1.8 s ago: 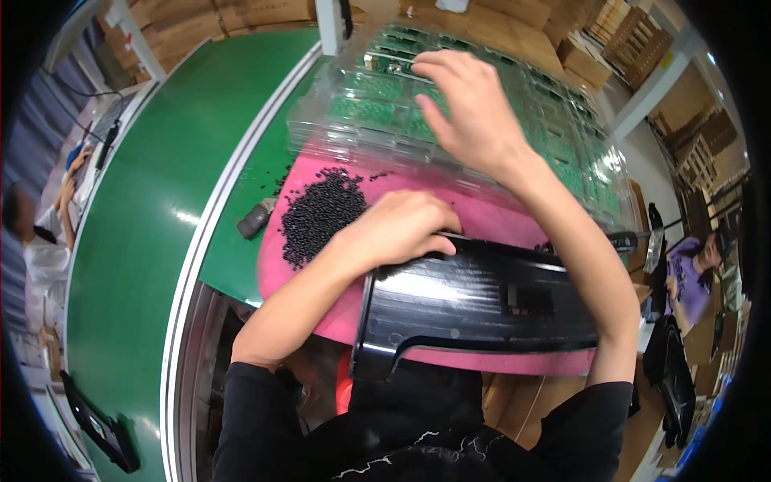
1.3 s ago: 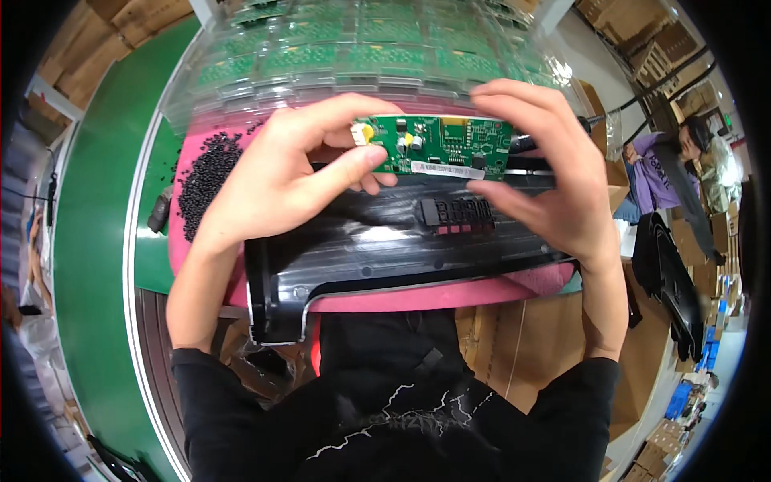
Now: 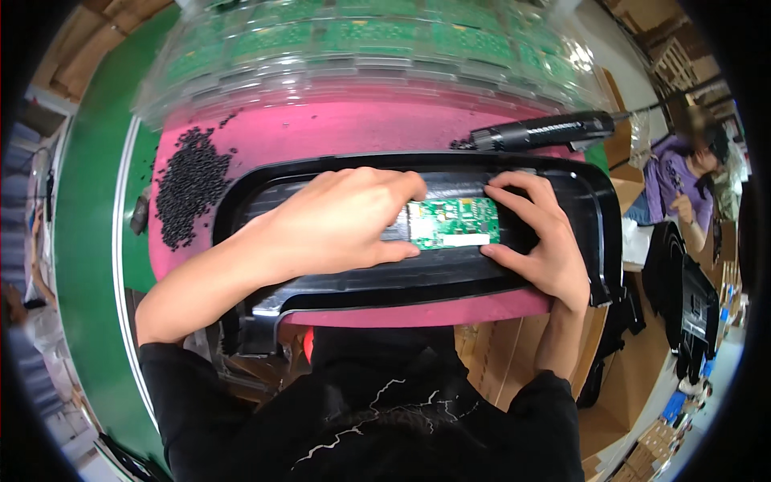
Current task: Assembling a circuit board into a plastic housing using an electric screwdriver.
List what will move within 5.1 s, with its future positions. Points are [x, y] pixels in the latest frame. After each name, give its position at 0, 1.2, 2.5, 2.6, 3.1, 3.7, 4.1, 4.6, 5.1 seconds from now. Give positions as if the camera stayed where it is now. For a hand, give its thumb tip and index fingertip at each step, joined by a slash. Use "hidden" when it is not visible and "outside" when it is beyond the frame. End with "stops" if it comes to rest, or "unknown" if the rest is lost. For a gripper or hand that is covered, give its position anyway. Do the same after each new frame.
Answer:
black electric screwdriver: [542, 131] [583, 101] [591, 251] [591, 258] [633, 194] [618, 168] [603, 239] [578, 256] [553, 246]
left hand: [406, 247]/[412, 195] [255, 115]/[254, 108] [422, 211]/[423, 191] [421, 210]/[424, 193] [402, 214]/[425, 205] [367, 221]/[423, 218] [397, 219]/[444, 210] [430, 234]/[443, 209] [408, 197]/[434, 171]
right hand: [494, 250]/[494, 192] [643, 77]/[596, 35] [687, 373]/[698, 221] [672, 396]/[698, 238] [698, 215]/[623, 129] [660, 180]/[582, 117] [704, 317]/[685, 201] [685, 362]/[686, 246] [668, 356]/[653, 205]

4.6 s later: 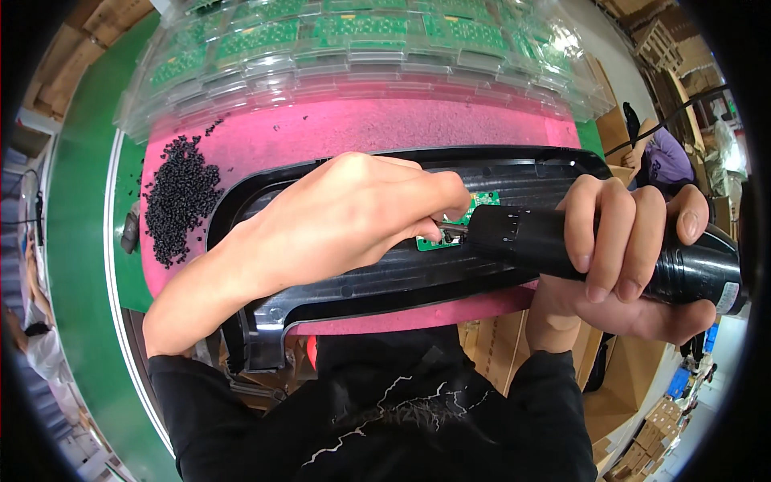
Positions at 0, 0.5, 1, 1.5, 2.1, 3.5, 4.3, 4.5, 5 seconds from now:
black electric screwdriver: [602, 249] [588, 235] [576, 158] [572, 179] [587, 235] [586, 239] [589, 265] [588, 265] [611, 262]
left hand: [434, 230]/[447, 204] [408, 193]/[434, 164] [387, 189]/[411, 172] [365, 189]/[403, 181] [429, 233]/[454, 192] [414, 224]/[449, 189] [419, 235]/[466, 194] [416, 236]/[465, 199] [431, 252]/[468, 202]
right hand: [699, 345]/[696, 231] [683, 340]/[665, 193] [623, 181]/[516, 105] [665, 209]/[553, 106] [710, 314]/[682, 187] [695, 351]/[659, 201] [679, 386]/[678, 241] [684, 379]/[681, 234] [696, 370]/[692, 228]

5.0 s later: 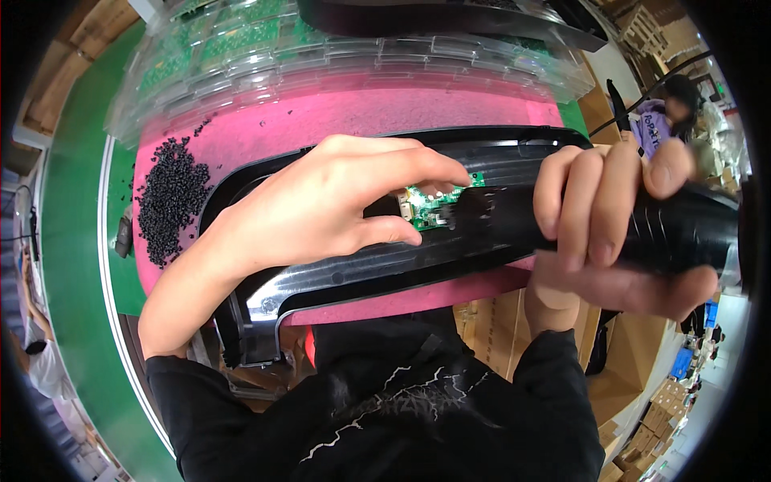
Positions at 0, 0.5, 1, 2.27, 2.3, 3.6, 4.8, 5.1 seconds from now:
black plastic housing: [388, 227] [388, 227] [384, 215] [61, 284] [61, 286] [73, 335] stops
black plastic housing: [452, 18] [452, 18] [452, 18] [438, 7] [437, 6] [364, 202] [374, 203] [353, 210]
green circuit board: hidden hidden hidden hidden hidden hidden outside [326, 128]
black electric screwdriver: [596, 225] [611, 177] [629, 170] hidden hidden [593, 117] stops
left hand: [416, 234]/[449, 182] [394, 190]/[413, 156] [301, 172]/[306, 135] [64, 326]/[64, 309] [62, 323]/[64, 306] [176, 176]/[220, 126] [267, 165]/[258, 140] [313, 153]/[324, 73]
right hand: [699, 328]/[673, 177] [680, 202]/[606, 129] [654, 212]/[568, 128] [541, 21]/[539, 27] [536, 12]/[531, 27] [451, 92]/[441, 76] outside [400, 128]/[340, 102]

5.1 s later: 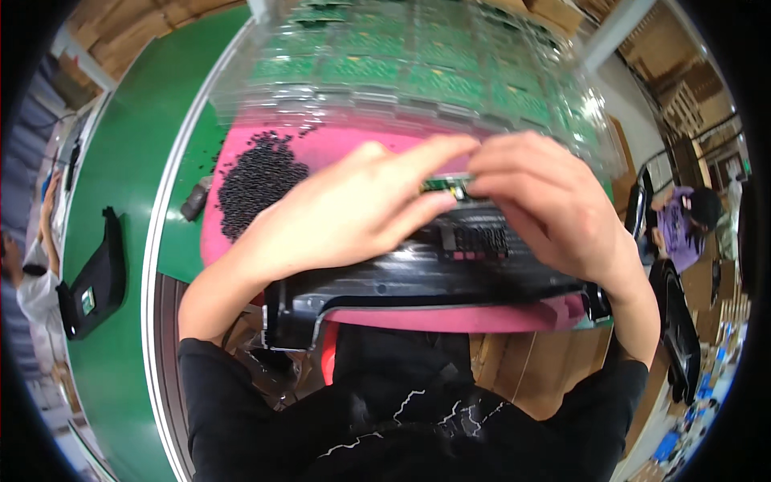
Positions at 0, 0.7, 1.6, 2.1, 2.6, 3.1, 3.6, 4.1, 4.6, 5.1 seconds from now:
green circuit board: [448, 188] [467, 239] [454, 235] stops
black electric screwdriver: [638, 207] [638, 207] [638, 207] [620, 217] [605, 180] [563, 185] [570, 154] [542, 128] [538, 174] [526, 180]
left hand: [435, 206]/[456, 143] [431, 258]/[449, 213] [420, 214]/[422, 177] [294, 170]/[297, 160] [353, 136]/[356, 128] [444, 211]/[446, 196] [406, 218]/[431, 220] [387, 216]/[429, 220] [424, 216]/[437, 195] [427, 206]/[439, 191]
right hand: [506, 205]/[482, 179] [505, 265]/[512, 222] [531, 250]/[543, 197] [616, 213]/[614, 208] [699, 183]/[643, 105] [687, 217]/[629, 139] [637, 159]/[576, 135] [584, 129]/[536, 125] [647, 182]/[597, 142] [640, 201]/[587, 149]

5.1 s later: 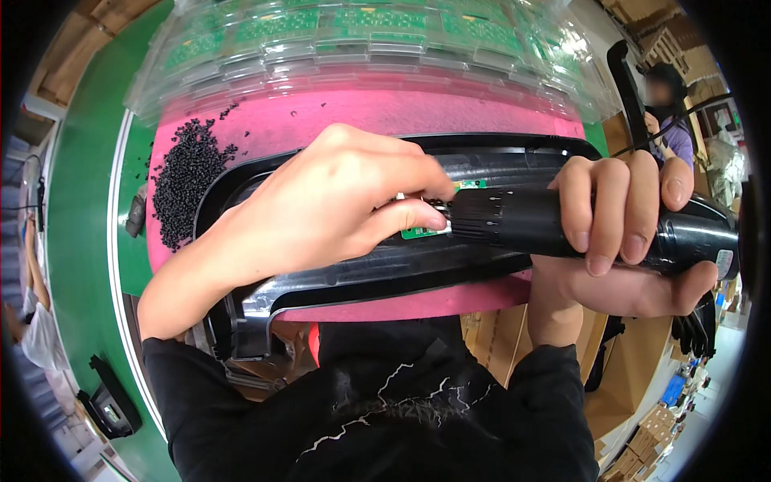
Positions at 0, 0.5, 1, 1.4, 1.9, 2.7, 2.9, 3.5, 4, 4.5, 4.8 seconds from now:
black electric screwdriver: [593, 225] [571, 191] [536, 131] [537, 138] [554, 168] [539, 195] [523, 205] [459, 210] [563, 222] [611, 182] [596, 165]
left hand: [422, 213]/[437, 192] [417, 136]/[402, 132] [367, 179]/[377, 153] [370, 184]/[389, 146] [376, 189]/[370, 173] [406, 158]/[391, 146] [400, 141]/[367, 136] [375, 175]/[364, 158] [388, 195]/[387, 180] [381, 194]/[397, 154] [374, 188]/[390, 155]
right hand: [714, 292]/[679, 193] [671, 243]/[586, 130] [592, 128]/[481, 73] [612, 131]/[478, 78] [686, 234]/[531, 95] [655, 313]/[525, 154] [602, 354]/[489, 158] [452, 362]/[399, 184] [686, 358]/[652, 188] [683, 231]/[588, 129] [640, 190]/[557, 128]

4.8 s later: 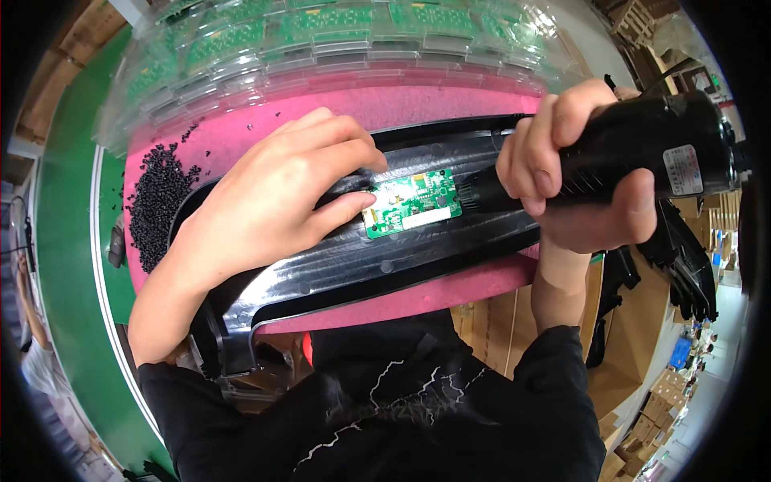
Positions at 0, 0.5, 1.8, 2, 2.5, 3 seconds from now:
black plastic housing: [373, 223] [373, 223] [54, 315] [59, 303] [61, 344] [61, 344]
black plastic housing: hidden hidden [672, 242] [678, 247] [721, 264] [492, 268]
green circuit board: [412, 202] [412, 202] [34, 302] [41, 322] [64, 368] [64, 368]
black electric screwdriver: [600, 154] [579, 127] [501, 93] stops
left hand: [357, 204]/[370, 166] [263, 174]/[263, 130] [75, 368]/[69, 346] [69, 354]/[70, 334] [65, 332]/[60, 326] [342, 213]/[338, 126]
right hand: [659, 184]/[556, 118] [643, 97]/[560, 75] [680, 262]/[683, 256] [676, 270]/[685, 259] [702, 285]/[708, 283] [490, 344]/[441, 325]

